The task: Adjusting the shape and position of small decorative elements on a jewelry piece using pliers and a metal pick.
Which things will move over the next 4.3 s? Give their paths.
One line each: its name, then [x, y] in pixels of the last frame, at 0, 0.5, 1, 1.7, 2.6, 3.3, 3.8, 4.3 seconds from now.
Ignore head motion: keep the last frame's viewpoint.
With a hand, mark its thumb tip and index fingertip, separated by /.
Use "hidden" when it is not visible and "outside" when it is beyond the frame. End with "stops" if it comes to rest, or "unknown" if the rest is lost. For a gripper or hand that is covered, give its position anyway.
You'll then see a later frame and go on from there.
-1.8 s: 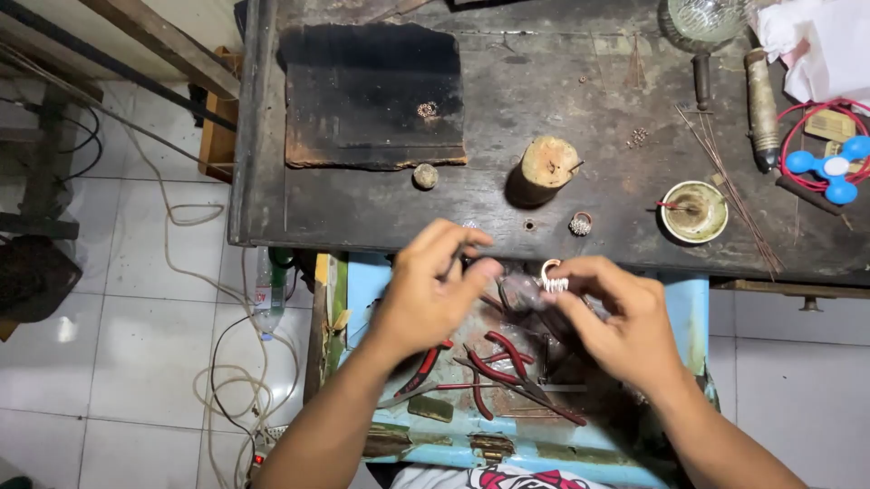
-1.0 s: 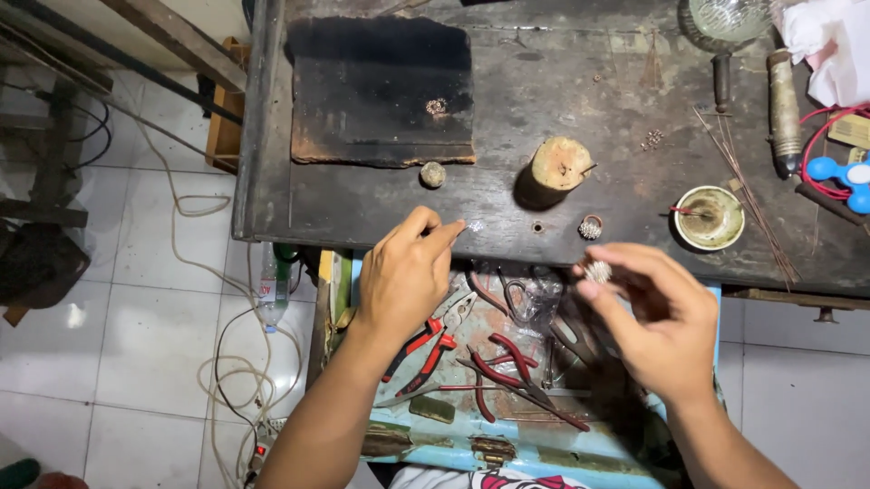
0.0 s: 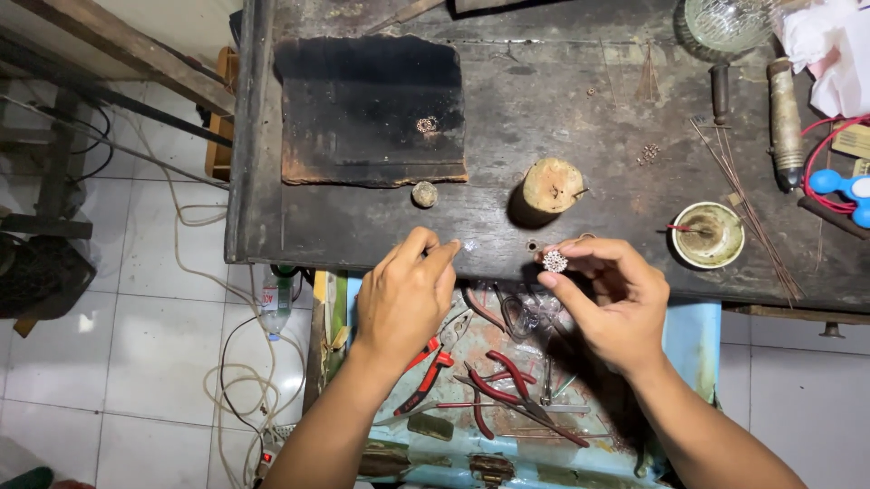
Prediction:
ornate cluster ring: [553, 261] [545, 264] [546, 279] [541, 286] [538, 290] [539, 294] [542, 303] [543, 305]
left hand: [444, 259]/[457, 249] [445, 259]/[456, 249] [505, 298]/[521, 279] [501, 302]/[519, 280] [494, 302]/[521, 291] [495, 306]/[522, 298] [502, 313]/[524, 311] [499, 313]/[526, 311]
right hand: [549, 277]/[569, 255] [541, 281]/[561, 258] [535, 290]/[552, 266] [527, 299]/[545, 281] [534, 303]/[551, 299] [537, 309]/[554, 309] [539, 321]/[559, 320] [537, 319]/[562, 325]

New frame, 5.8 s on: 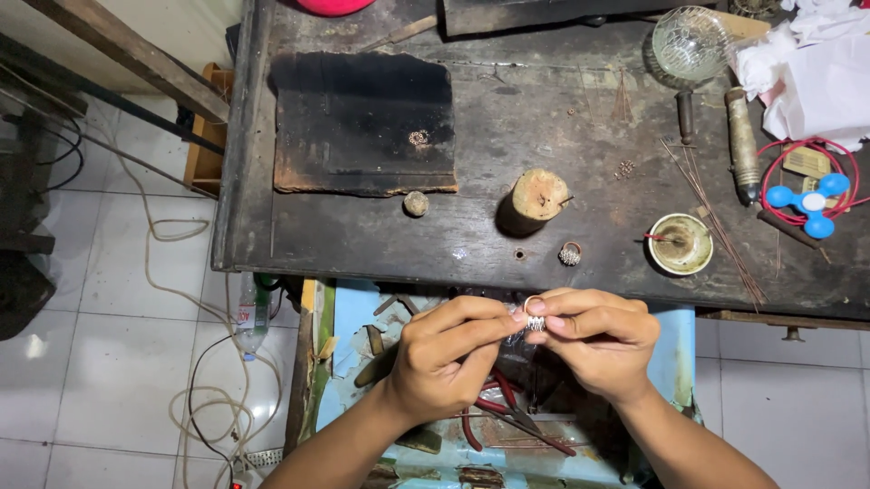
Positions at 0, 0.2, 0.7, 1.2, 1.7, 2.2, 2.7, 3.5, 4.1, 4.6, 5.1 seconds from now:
ornate cluster ring: [534, 318] [535, 319] [536, 321] [538, 318] [544, 322] [545, 321] [541, 305] [529, 274] [486, 255] [473, 249] [471, 246]
left hand: [496, 326]/[522, 323] [497, 328]/[519, 324] [499, 330]/[518, 331] [511, 329]/[526, 327] [514, 335]/[532, 326] [513, 334]/[530, 322] [510, 327]/[525, 313] [493, 304]/[507, 283] [461, 274]/[479, 263] [443, 267]/[464, 256] [441, 269]/[459, 257]
right hand: [531, 335]/[553, 337] [534, 335]/[553, 340] [539, 331]/[555, 345] [543, 326]/[561, 342] [542, 337]/[557, 326] [547, 333]/[553, 316] [537, 329]/[541, 290] [526, 283]/[524, 264] [489, 262]/[487, 249] [474, 257]/[472, 239] [475, 256]/[474, 229]

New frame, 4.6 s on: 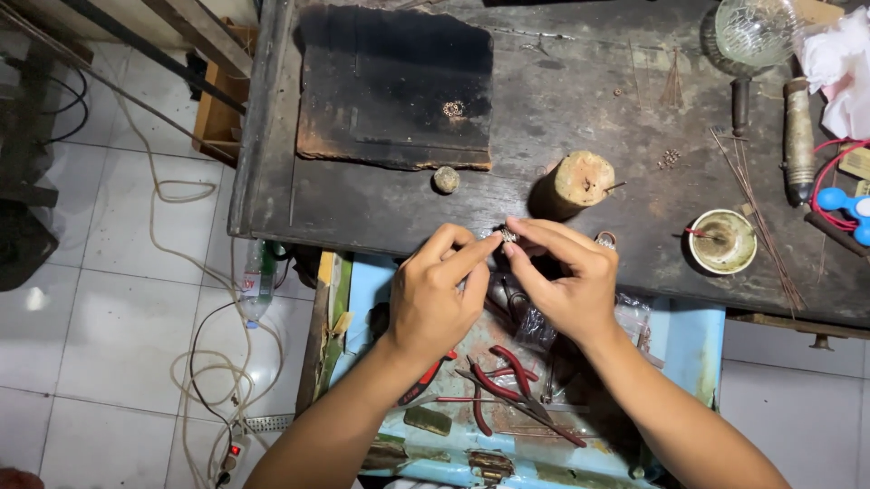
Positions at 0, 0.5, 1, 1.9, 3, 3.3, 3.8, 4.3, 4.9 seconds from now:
ornate cluster ring: [508, 235] [507, 231] [531, 232] [606, 242] [611, 264] [611, 269] [586, 293] [580, 296] [574, 295]
long red-handled metal rod tool: [503, 402] [503, 402] [503, 402] hidden hidden [570, 397] [475, 337] [478, 335] [486, 363]
left hand: [475, 252]/[499, 242] [473, 254]/[493, 242] [448, 236]/[465, 228] [468, 391]/[473, 409] [513, 414]/[509, 418] [559, 385]/[550, 381] [533, 324]/[537, 314] [540, 325]/[543, 315] [548, 336]/[559, 326]
right hand: [509, 243]/[509, 224] [510, 242]/[512, 214] [531, 240]/[533, 210] [601, 254]/[614, 233] [601, 278]/[619, 255] [605, 285]/[627, 265] [590, 304]/[594, 281] [585, 309]/[596, 290] [582, 309]/[588, 302]

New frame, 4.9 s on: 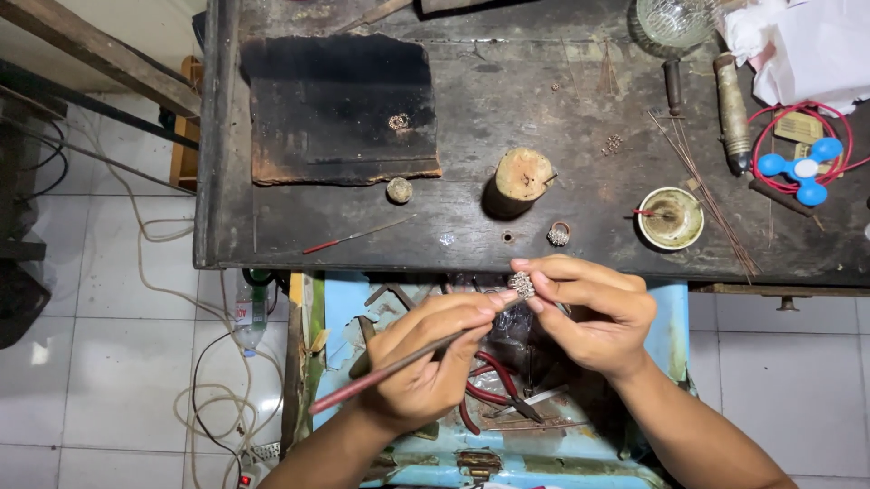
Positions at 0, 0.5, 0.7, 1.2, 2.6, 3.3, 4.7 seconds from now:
ornate cluster ring: [521, 284] [520, 288] [518, 288] [515, 285] [545, 300] [552, 289] [545, 270]
thin red-handled metal pick: [357, 234] [357, 234] [357, 234] [357, 234] [357, 234] [385, 227] hidden
long red-handled metal rod tool: [415, 356] [418, 375] [421, 378] [426, 394] [549, 428] [513, 428] [513, 428]
left hand: [483, 325]/[490, 314] [491, 331]/[499, 318] [495, 333]/[499, 320] [468, 329]/[501, 323] [494, 421]/[491, 435] [387, 226]/[388, 225] [417, 256]/[436, 246]
right hand: [530, 296]/[533, 290] [531, 300]/[530, 295] [530, 301]/[528, 294] [527, 300]/[525, 295] [552, 314]/[557, 301] [547, 306]/[557, 287] [542, 290]/[550, 267]

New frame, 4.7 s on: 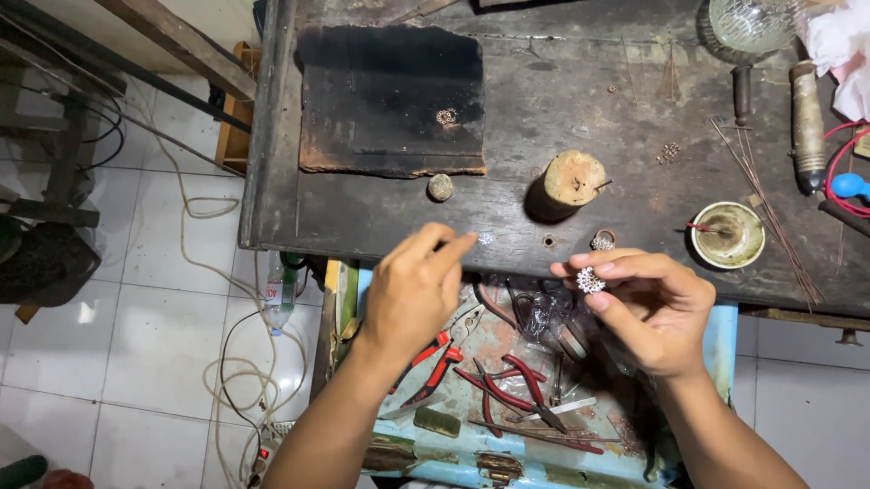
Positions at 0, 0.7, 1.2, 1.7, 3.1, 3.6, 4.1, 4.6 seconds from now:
ornate cluster ring: [590, 280] [588, 282] [585, 285] [580, 286] [567, 301] stops
left hand: [456, 255]/[475, 245] [459, 252]/[474, 236] [462, 251]/[474, 243] [467, 253]/[477, 243] [517, 318]/[551, 302] [520, 317]/[552, 300] [517, 317]/[550, 306] [531, 323]/[553, 307]
right hand: [586, 301]/[596, 278] [589, 298]/[598, 282] [581, 306]/[592, 283] [575, 307]/[587, 284] [565, 313]/[580, 306] stops

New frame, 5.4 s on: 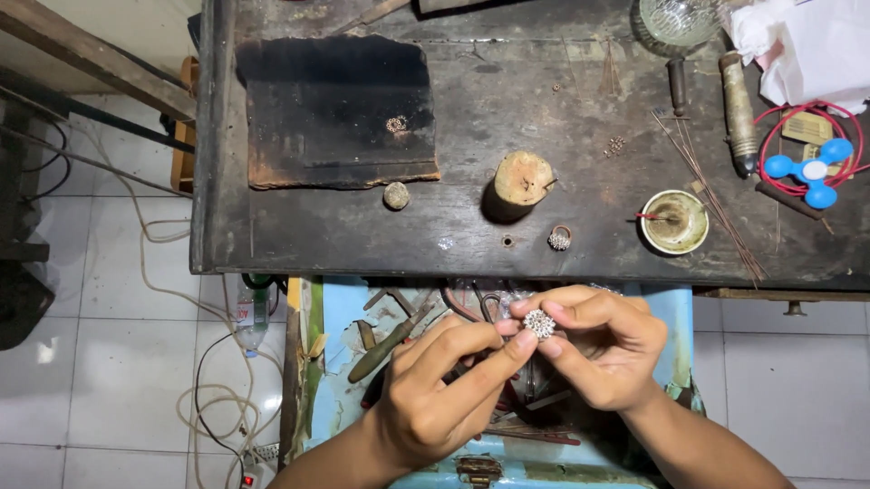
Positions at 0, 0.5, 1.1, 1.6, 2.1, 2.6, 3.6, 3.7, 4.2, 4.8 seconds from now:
ornate cluster ring: [538, 323] [542, 320] [540, 316] [540, 313] [536, 311] [533, 307] [525, 305] stops
left hand: [504, 351]/[525, 335] [493, 344]/[523, 330] [486, 334]/[518, 318] [487, 333]/[516, 314] [483, 332]/[514, 313] [483, 330]/[511, 311] [477, 326]/[506, 306] [476, 325]/[505, 308] [495, 332]/[513, 313] [500, 340]/[511, 319]
right hand: [542, 338]/[548, 320] [542, 332]/[556, 319] [536, 325]/[555, 312] [536, 323]/[552, 304] [531, 321]/[547, 308] [529, 319]/[543, 304] [522, 320]/[538, 291] [522, 320]/[538, 293] [529, 327]/[543, 316] [530, 326]/[539, 320]

